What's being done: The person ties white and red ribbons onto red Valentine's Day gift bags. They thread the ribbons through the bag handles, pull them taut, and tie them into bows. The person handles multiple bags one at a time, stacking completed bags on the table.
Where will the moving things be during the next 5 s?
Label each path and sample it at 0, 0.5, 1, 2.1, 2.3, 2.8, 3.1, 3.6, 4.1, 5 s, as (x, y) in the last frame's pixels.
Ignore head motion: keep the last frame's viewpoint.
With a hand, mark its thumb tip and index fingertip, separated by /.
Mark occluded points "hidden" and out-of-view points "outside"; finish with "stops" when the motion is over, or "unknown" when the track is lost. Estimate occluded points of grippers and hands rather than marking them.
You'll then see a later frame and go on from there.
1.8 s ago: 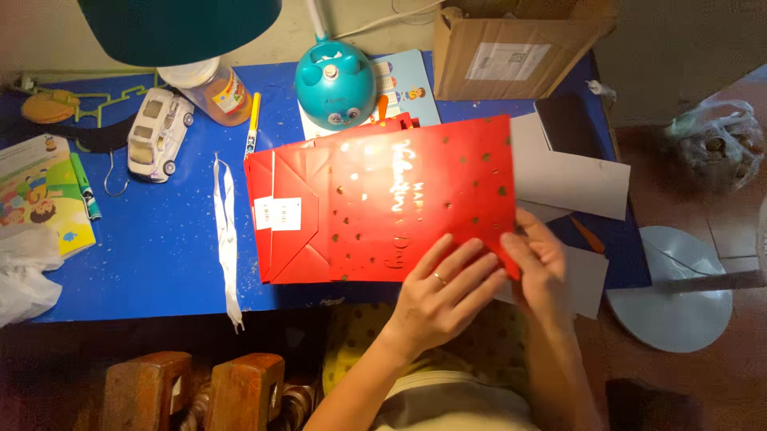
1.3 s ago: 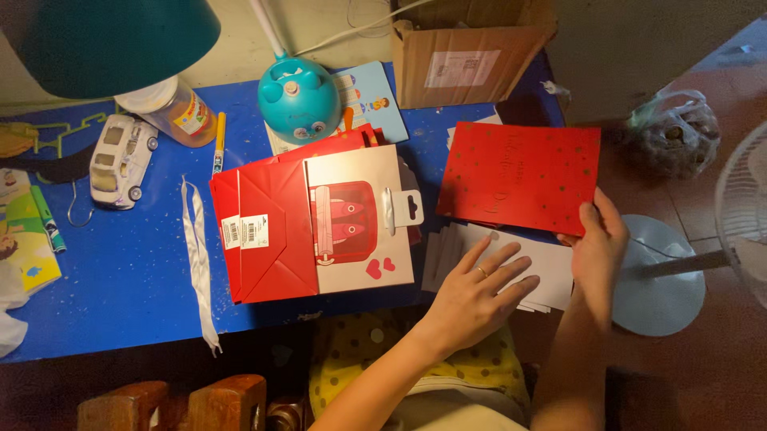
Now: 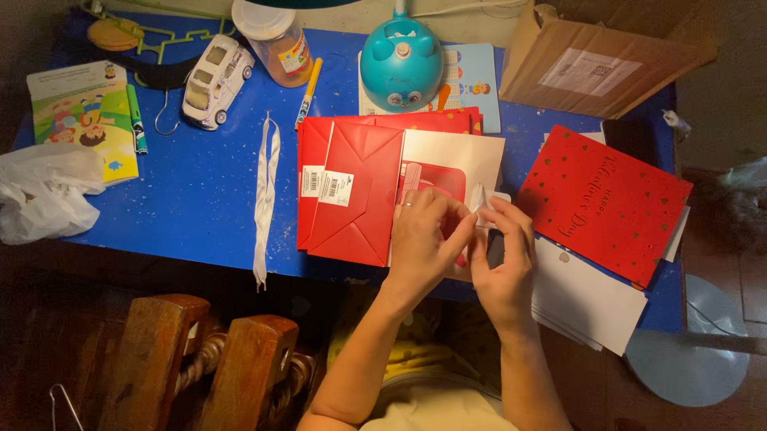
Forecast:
white ribbon handle: (478, 201) (463, 203) (459, 236) (427, 227) (428, 228) (429, 230) (428, 228) (442, 220) (469, 195) (439, 189)
left hand: (473, 219)/(463, 220) (436, 208)/(451, 202) (479, 263)/(471, 216) (453, 232)/(448, 226) (453, 234)/(447, 232) (452, 238)/(445, 235) (447, 233)/(445, 230) (456, 220)/(447, 198) (473, 199)/(471, 178) (461, 181)/(453, 178)
right hand: (476, 232)/(484, 213) (459, 241)/(460, 223) (471, 238)/(474, 223) (465, 244)/(473, 234) (466, 244)/(471, 229) (467, 247)/(468, 236) (469, 242)/(473, 237) (484, 230)/(480, 222) (485, 228)/(482, 214) (474, 212)/(477, 190)

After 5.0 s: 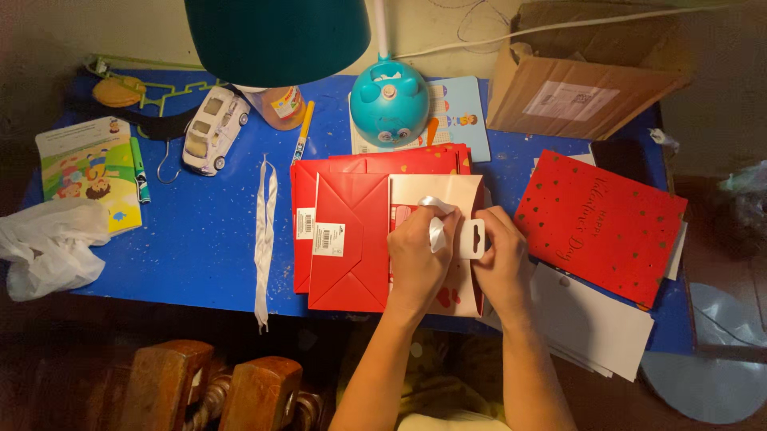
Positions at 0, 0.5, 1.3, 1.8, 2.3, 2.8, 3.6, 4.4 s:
white ribbon handle: (436, 223) (429, 228) (427, 229) (418, 234) (434, 263) (291, 227) (240, 226) (262, 246)
left hand: (456, 215)/(449, 213) (453, 217)/(447, 215) (447, 220)/(446, 217) (448, 222)/(445, 214) (459, 265)/(457, 248) (271, 272)/(251, 258) (276, 245)/(268, 221) (404, 304)/(407, 254)
right hand: (473, 243)/(474, 221) (466, 232)/(471, 215) (469, 227)/(473, 221) (509, 228)/(502, 219) (474, 244)/(472, 233) (348, 166)/(352, 161) (288, 165)/(280, 143) (480, 233)/(462, 216)

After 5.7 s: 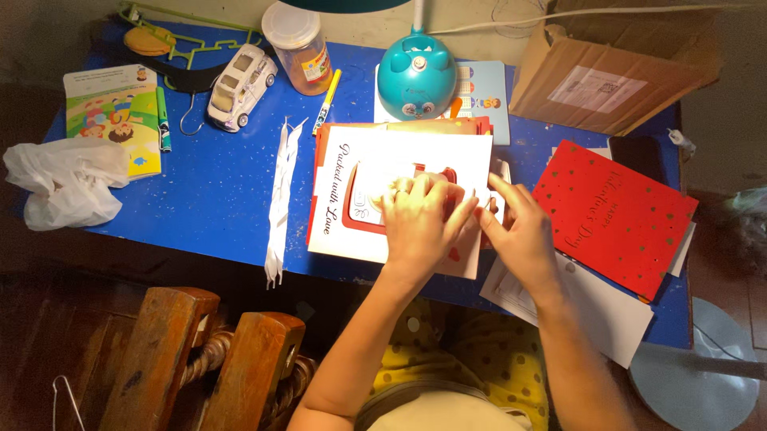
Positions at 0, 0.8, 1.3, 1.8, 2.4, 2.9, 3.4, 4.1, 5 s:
white ribbon handle: (471, 201) (465, 201) (451, 163) (458, 159) (418, 160) (411, 170) (401, 174) (400, 178) (392, 189)
left hand: (470, 201)/(455, 195) (461, 215)/(463, 212) (475, 200)/(460, 185) (475, 195)/(464, 186) (449, 191)/(446, 189) (445, 192)/(442, 192) (438, 190)/(436, 190) (442, 195)/(432, 177) (439, 217)/(435, 219)
right hand: (480, 212)/(488, 175) (472, 203)/(470, 177) (497, 205)/(506, 182) (496, 217)/(484, 198) (459, 197)/(468, 188) (465, 194)/(469, 190) (465, 197)/(466, 190) (471, 194)/(470, 188) (453, 229)/(458, 212)

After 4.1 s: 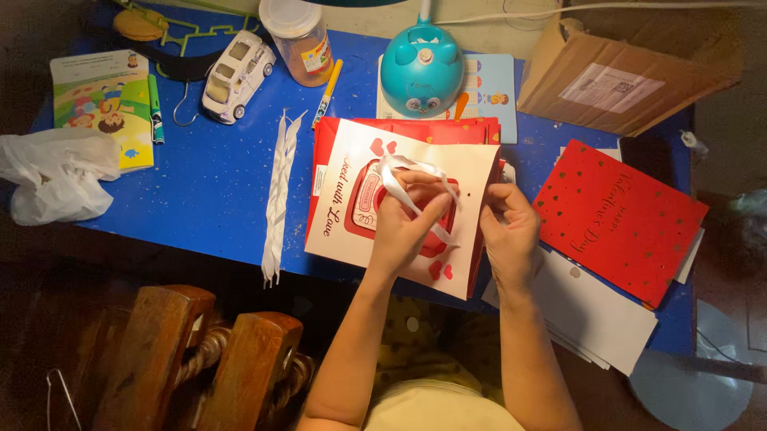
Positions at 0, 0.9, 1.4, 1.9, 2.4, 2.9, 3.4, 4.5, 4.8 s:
cream 'Packed with Love' gift bag: (403, 207) (399, 194) (399, 197) (400, 196) (400, 196) (400, 196) (404, 198) (403, 188) (400, 187)
white ribbon handle: (405, 182) (396, 193) (393, 200) (390, 204) (389, 203) (385, 203) (379, 204) (387, 199) (385, 194)
left hand: (449, 202)/(439, 181) (445, 224)/(440, 225) (444, 234)/(437, 235) (438, 228)/(435, 228) (435, 226)/(434, 227) (423, 210)/(438, 208) (402, 198)/(400, 206) (411, 193)/(408, 197) (406, 191)/(406, 193)
right hand: (478, 198)/(478, 193) (458, 236)/(464, 219) (455, 238)/(459, 228) (460, 238)/(461, 233) (457, 238)/(461, 233) (465, 233)/(465, 225) (464, 237)/(464, 228) (426, 253)/(431, 224) (425, 256)/(424, 223)

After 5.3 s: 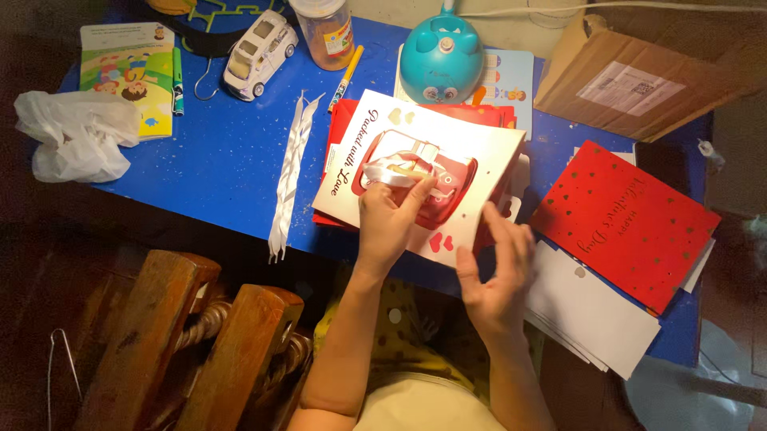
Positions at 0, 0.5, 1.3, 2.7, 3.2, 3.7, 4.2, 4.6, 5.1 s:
cream 'Packed with Love' gift bag: (419, 178) (419, 178) (419, 178) (421, 192) (448, 211) (667, 212) (629, 225) stops
white ribbon handle: (393, 174) (398, 197) (293, 108) (302, 149) stops
red gift bag with gold hearts: hidden hidden hidden (441, 117) (441, 117) (437, 204) (420, 193) stops
red ribbon handle: hidden hidden hidden hidden hidden (525, 186) (525, 186) (499, 203) (518, 223)
left hand: (427, 181)/(430, 177) (421, 253)/(421, 258) (281, 190)/(256, 165) outside (460, 220)/(437, 170) (499, 267)/(494, 192) (448, 264)/(441, 220) (495, 214)/(476, 207) (477, 208)/(496, 204)
right hand: (463, 247)/(491, 211) (406, 237)/(381, 215) (274, 105)/(282, 73) (489, 266)/(489, 256) (529, 268)/(529, 251) (712, 304)/(728, 291) (551, 247)/(554, 234) (482, 236)/(509, 200) (473, 233)/(501, 199)

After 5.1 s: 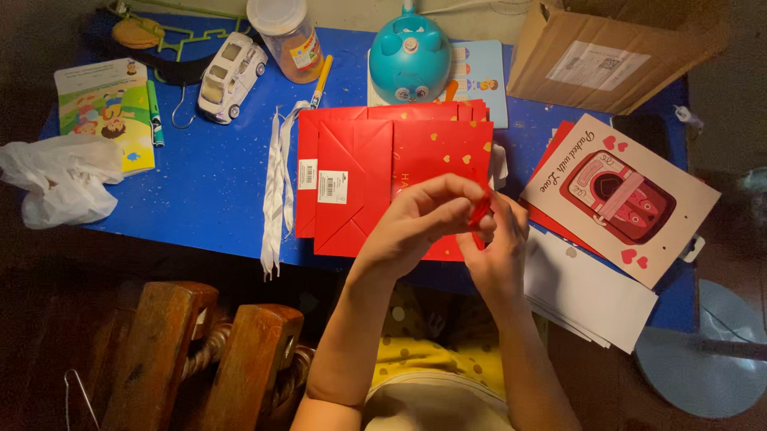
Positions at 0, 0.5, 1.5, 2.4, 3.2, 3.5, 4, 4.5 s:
red ribbon handle: (481, 210) (465, 165) (422, 160) (416, 162) (417, 167) (414, 166) (414, 165) (407, 167)
left hand: (459, 200)/(478, 193) (470, 224)/(465, 194) (441, 216)/(442, 204) (437, 214)/(434, 196) (445, 163)/(443, 166) (443, 165)/(440, 167) (442, 167)/(443, 165) (435, 162)/(436, 166)
right hand: (464, 225)/(487, 188) (486, 223)/(502, 192) (454, 221)/(461, 211) (472, 215)/(474, 212) (465, 175)/(467, 155) (461, 177)/(465, 162) (465, 172)/(463, 167) (472, 171)/(474, 167)

